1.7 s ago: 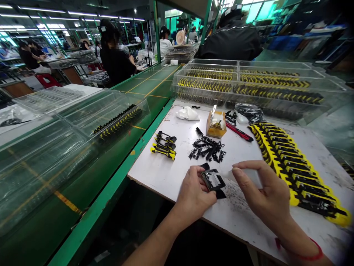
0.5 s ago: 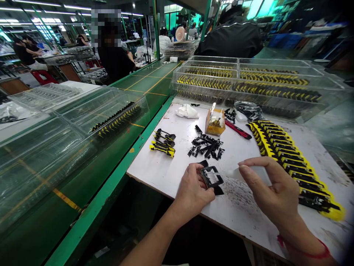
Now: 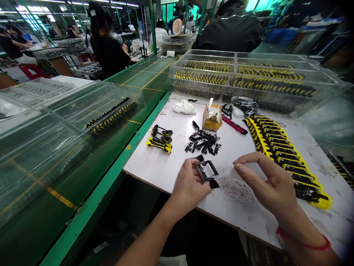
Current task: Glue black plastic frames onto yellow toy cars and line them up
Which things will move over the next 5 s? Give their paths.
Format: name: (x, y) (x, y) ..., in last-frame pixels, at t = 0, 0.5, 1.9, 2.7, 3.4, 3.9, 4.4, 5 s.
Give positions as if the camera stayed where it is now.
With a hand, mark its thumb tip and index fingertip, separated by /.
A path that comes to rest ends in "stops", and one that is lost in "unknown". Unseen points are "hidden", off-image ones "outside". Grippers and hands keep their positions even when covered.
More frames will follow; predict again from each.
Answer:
small white glue bottle: (243, 171) (243, 171) (266, 147) (237, 109) (247, 151) (255, 151) (247, 156) (269, 146)
thin metal rod: hidden hidden hidden (226, 100) (215, 158) (222, 159) (219, 169) (227, 155)
right hand: (236, 165)/(237, 165) (235, 166)/(235, 167) (270, 138)/(261, 140) (231, 106)/(229, 106) (225, 147)/(226, 147) (230, 149)/(231, 148) (226, 156)/(225, 154) (242, 143)/(244, 142)

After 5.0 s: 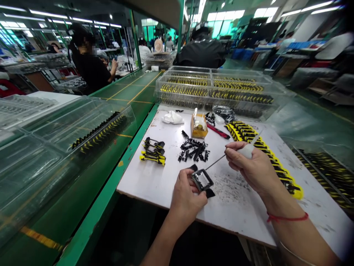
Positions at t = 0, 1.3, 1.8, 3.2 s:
yellow toy car with black frame: (202, 180) (234, 187) (244, 207) (295, 199)
small white glue bottle: (247, 151) (253, 185) (288, 222) (336, 216)
left hand: (205, 194)/(194, 173) (204, 189)/(229, 187) (229, 208)/(219, 186) (282, 200)/(268, 180)
right hand: (226, 150)/(227, 148) (236, 186)/(230, 182) (261, 213)/(262, 210) (316, 210)/(316, 202)

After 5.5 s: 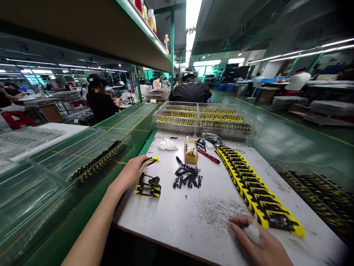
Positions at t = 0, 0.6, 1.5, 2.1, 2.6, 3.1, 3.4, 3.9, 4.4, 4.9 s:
yellow toy car with black frame: (149, 160) (175, 208) (195, 199) (194, 198) (201, 201) stops
small white glue bottle: (253, 232) (208, 188) (220, 207) (234, 208) (220, 226) (217, 222) (218, 220) (218, 217) (222, 218) (228, 218)
small black plastic piece: hidden (201, 187) (202, 201) (211, 198) (203, 206) (203, 205) (203, 205) (203, 206) stops
left hand: (150, 161)/(152, 162) (178, 209)/(174, 196) (197, 203)/(198, 205) (197, 203)/(188, 189) (203, 209)/(194, 188) (202, 209)/(195, 189) (201, 210)/(194, 189) (203, 210)/(195, 190) stops
right hand: (233, 223)/(233, 223) (204, 189)/(201, 186) (209, 204)/(209, 206) (219, 202)/(219, 206) (215, 212)/(207, 207) (215, 211)/(207, 205) (219, 209)/(209, 206) (220, 209)/(213, 210) stops

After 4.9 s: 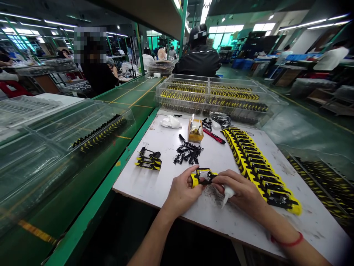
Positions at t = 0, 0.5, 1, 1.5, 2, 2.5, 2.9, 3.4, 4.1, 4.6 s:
small white glue bottle: (228, 193) (230, 193) (223, 194) (222, 186) (220, 192) (239, 179) (229, 179) (229, 180) (228, 181) (229, 184)
left hand: (204, 186)/(198, 166) (203, 187)/(200, 166) (203, 187)/(200, 166) (207, 188)/(199, 167) (208, 189)/(199, 168) (205, 179)/(198, 166) (205, 181)/(200, 167) (205, 180)/(200, 167) (199, 174)/(199, 167) (201, 177)/(194, 166)
right hand: (220, 184)/(213, 183) (218, 184)/(215, 185) (225, 184)/(213, 185) (218, 185)/(215, 184) (224, 188)/(216, 188) (220, 176)/(218, 171) (213, 179)/(210, 179) (213, 181)/(211, 180) (210, 182)/(210, 182) (210, 182)/(209, 183)

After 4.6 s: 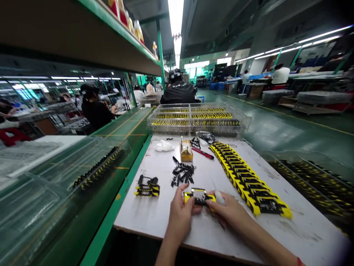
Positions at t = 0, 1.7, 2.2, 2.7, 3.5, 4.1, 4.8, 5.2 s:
yellow toy car with black frame: (199, 197) (200, 194) (196, 194) (191, 193) stops
left hand: (193, 194)/(187, 184) (201, 210)/(190, 190) unknown

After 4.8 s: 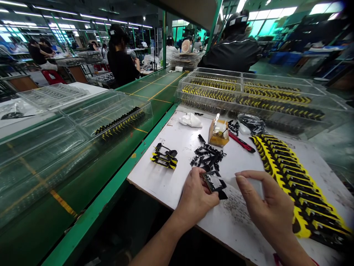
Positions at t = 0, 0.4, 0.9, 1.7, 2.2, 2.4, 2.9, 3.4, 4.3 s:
small white glue bottle: hidden hidden (248, 184) (258, 189) (268, 177) (271, 172) (248, 131) (290, 151) (275, 177)
thin metal rod: hidden hidden hidden hidden hidden hidden (230, 126) (240, 145) (232, 176)
right hand: (239, 177)/(239, 176) (236, 177)/(237, 177) (248, 176)/(248, 177) (247, 183)/(246, 184) unknown

